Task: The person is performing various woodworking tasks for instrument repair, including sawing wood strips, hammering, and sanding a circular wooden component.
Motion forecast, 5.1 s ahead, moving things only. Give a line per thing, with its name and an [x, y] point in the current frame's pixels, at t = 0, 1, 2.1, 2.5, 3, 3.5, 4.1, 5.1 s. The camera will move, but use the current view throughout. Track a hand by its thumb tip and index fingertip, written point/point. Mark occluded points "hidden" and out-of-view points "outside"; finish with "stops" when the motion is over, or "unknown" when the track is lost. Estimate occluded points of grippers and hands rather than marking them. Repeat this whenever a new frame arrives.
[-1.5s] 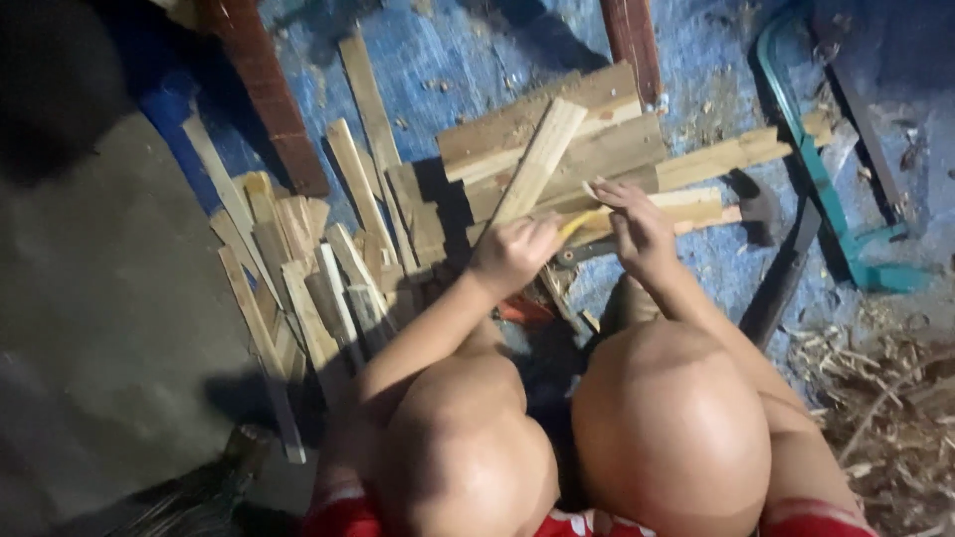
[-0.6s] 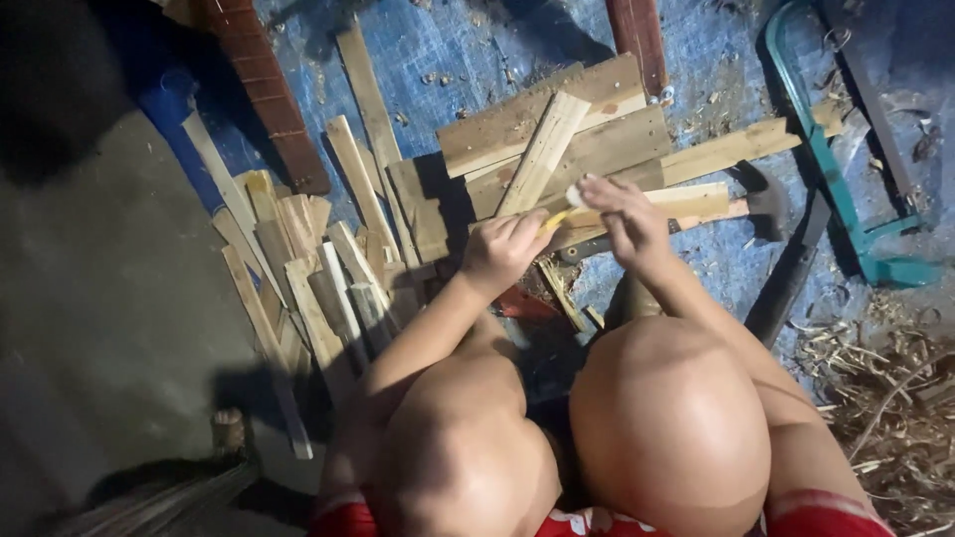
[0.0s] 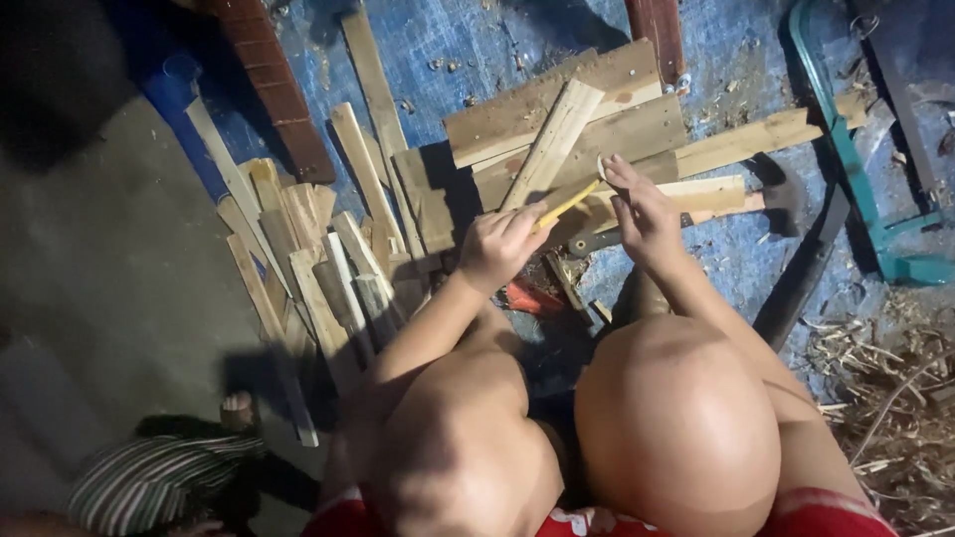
small piece of sandpaper: [604, 169] [600, 167] [649, 163] [622, 157] [570, 167] [575, 177] [619, 149] [595, 168]
left hand: [546, 218]/[541, 209] [549, 217]/[542, 209] [513, 190]/[510, 177] [555, 228]/[548, 217] [553, 217]/[543, 213] [556, 228]/[546, 220] [556, 222]/[556, 210] [554, 227]/[549, 209]
right hand: [611, 193]/[604, 180] [610, 182]/[598, 170] [642, 169]/[639, 179] [622, 174]/[623, 171] [583, 190]/[563, 168] [584, 206]/[569, 186] [619, 166]/[606, 148] [594, 190]/[585, 175]

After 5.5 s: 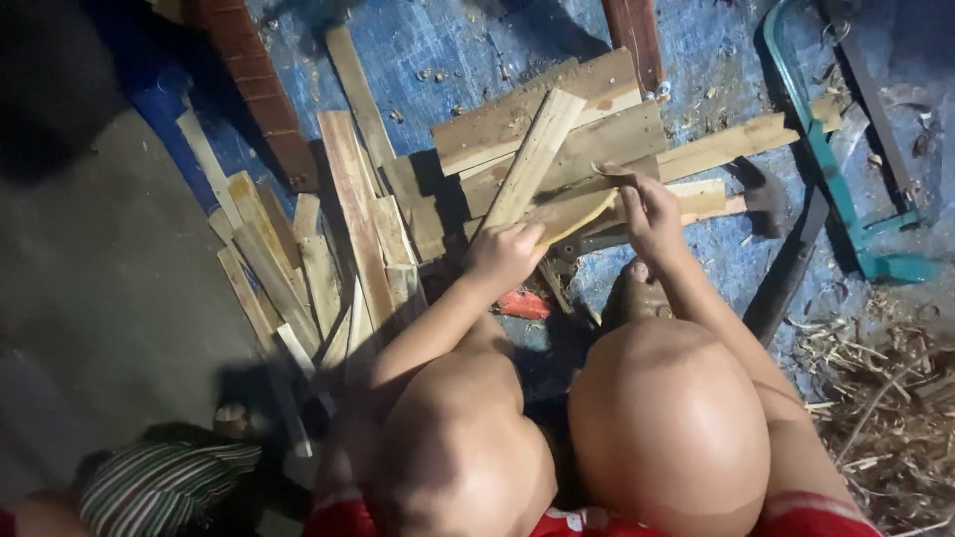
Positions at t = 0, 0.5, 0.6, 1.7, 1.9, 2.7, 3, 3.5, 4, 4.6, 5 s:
small piece of sandpaper: [615, 173] [612, 188] [619, 190] [593, 171] [574, 191] [620, 166] [570, 191] [582, 193] [601, 174] [606, 177] [594, 184]
right hand: [620, 184]/[611, 185] [632, 192]/[619, 192] [637, 196]/[624, 197] [604, 204]/[589, 171] [581, 228]/[564, 199] [633, 171]/[617, 168] [597, 210]/[575, 201] [613, 221]/[583, 199] [621, 184]/[595, 181] [616, 183]/[607, 185] [616, 200]/[594, 193]

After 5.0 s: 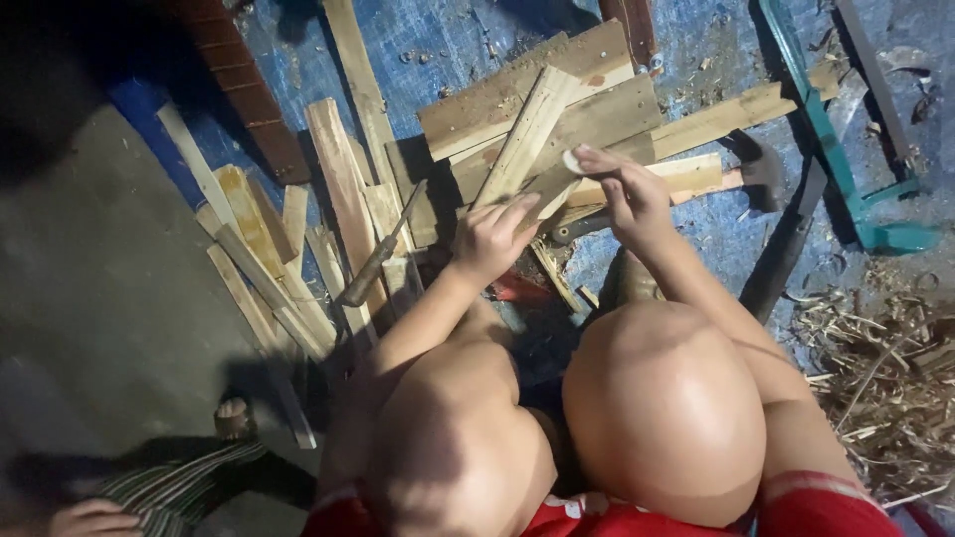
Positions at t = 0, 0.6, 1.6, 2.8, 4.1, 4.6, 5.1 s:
round wooden disc with yellow patch: [552, 194] [545, 188] [544, 199] [545, 191] [546, 203] [546, 206] [539, 217]
small piece of sandpaper: [579, 161] [588, 144] [575, 155] [575, 151] [573, 165] [574, 164] [556, 200]
left hand: [536, 217]/[535, 199] [535, 212]/[529, 192] [533, 214]/[531, 196] [534, 213]/[528, 198] [534, 227]/[531, 209] [540, 228]/[525, 220] [534, 237]/[517, 228]
right hand: [601, 176]/[579, 171] [596, 154]/[587, 154] [594, 164]/[578, 172] [593, 158]/[572, 157] [592, 174]/[573, 174] [591, 176]/[575, 168] [577, 211]/[554, 203]

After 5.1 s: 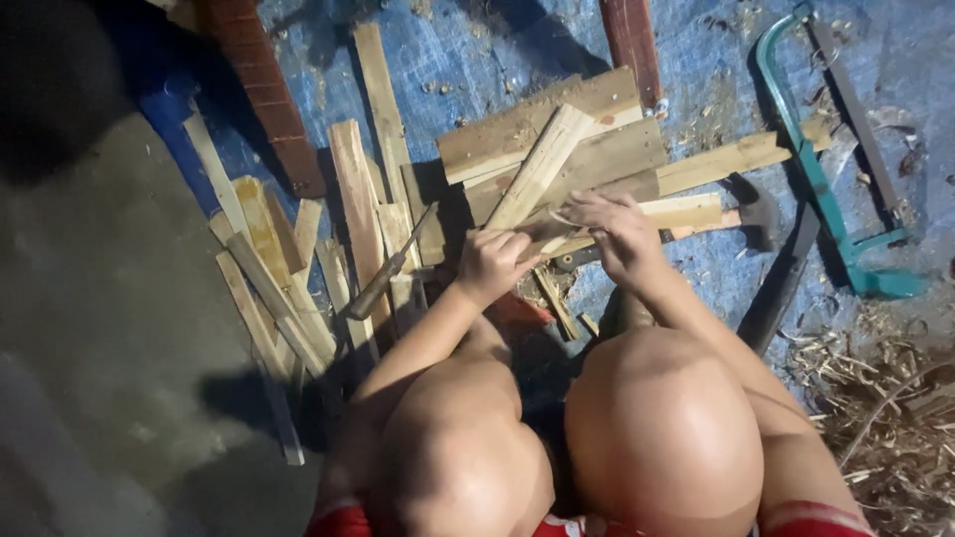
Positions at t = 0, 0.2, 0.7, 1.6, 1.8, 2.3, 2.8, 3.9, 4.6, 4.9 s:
round wooden disc with yellow patch: [549, 234] [559, 231] [557, 218] [521, 203] [513, 207] [529, 205] [529, 206] [524, 213] [523, 212] [539, 209]
small piece of sandpaper: [570, 218] [592, 201] [600, 187] [562, 172] [530, 174] [564, 170] [560, 169] [560, 183] [559, 177] [598, 161]
left hand: [544, 253]/[527, 244] [553, 250]/[543, 238] [543, 240]/[532, 231] [520, 228]/[512, 212] [522, 227]/[513, 210] [528, 229]/[520, 213] [526, 230]/[523, 210] [522, 232]/[522, 212] [518, 235]/[514, 215] [535, 236]/[534, 212]
right hand: [590, 229]/[568, 220] [608, 214]/[590, 207] [613, 192]/[597, 189] [560, 188]/[554, 179] [542, 202]/[525, 184] [578, 186]/[556, 169] [565, 179]/[554, 167] [575, 189]/[557, 186] [575, 178]/[557, 184] [610, 168]/[592, 167]

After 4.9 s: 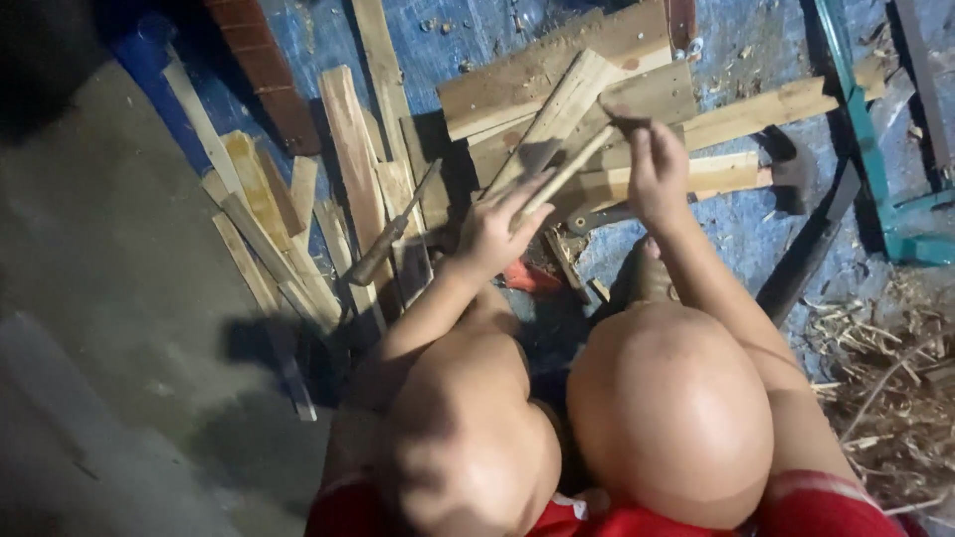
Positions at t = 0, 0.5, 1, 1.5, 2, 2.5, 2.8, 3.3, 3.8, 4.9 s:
round wooden disc with yellow patch: [558, 176] [559, 174] [568, 180] [572, 188] [554, 204] [568, 197] [568, 195] [611, 190] [597, 156] [568, 174]
small piece of sandpaper: [625, 122] [619, 126] [629, 133] [637, 145] [598, 158] [622, 153] [628, 146] [654, 117] [650, 105] [591, 140]
left hand: [552, 205]/[553, 179] [550, 205]/[541, 181] [542, 214]/[549, 187] [539, 222]/[549, 197] [538, 224]/[547, 199] [542, 218]/[554, 195] [535, 223]/[549, 200] [568, 225]/[589, 194] [573, 179]/[563, 160] [580, 181]/[574, 164]
right hand: [638, 129]/[618, 128] [627, 132]/[609, 135] [641, 138]/[625, 139] [644, 155]/[627, 147] [620, 176]/[602, 170] [650, 165]/[617, 164] [636, 155]/[619, 152] [692, 116]/[668, 121] [683, 104]/[675, 96] [605, 152]/[584, 145]

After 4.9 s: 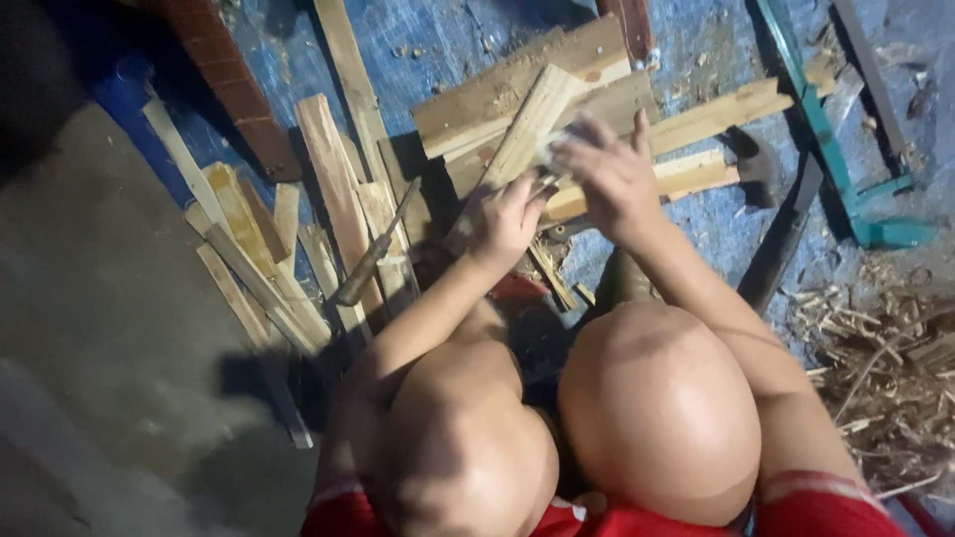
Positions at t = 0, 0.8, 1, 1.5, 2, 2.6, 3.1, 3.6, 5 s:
round wooden disc with yellow patch: [540, 186] [541, 166] [548, 173] [533, 177] [534, 174] [535, 188] [528, 182] [529, 156] [518, 165]
small piece of sandpaper: [558, 152] [659, 161] [709, 174] [691, 143] stops
long-handled curved sickle knife: [809, 179] [809, 179] [809, 179] [809, 179] [837, 231] [843, 237] [834, 232] [745, 168] [631, 183]
left hand: [552, 192]/[546, 176] [540, 183]/[523, 170] [552, 188]/[530, 173] [522, 198]/[490, 153] [522, 207]/[509, 191] [521, 198]/[507, 193] [516, 190]/[503, 185] [525, 165]/[516, 141] [512, 168]/[494, 180]
right hand: [571, 164]/[550, 159] [675, 168]/[665, 161] [725, 178]/[718, 171] [759, 201]/[775, 203] [773, 239]/[820, 249] [791, 251]/[804, 263] [781, 255]/[792, 241] [702, 180]/[698, 183] [608, 196]/[625, 180]

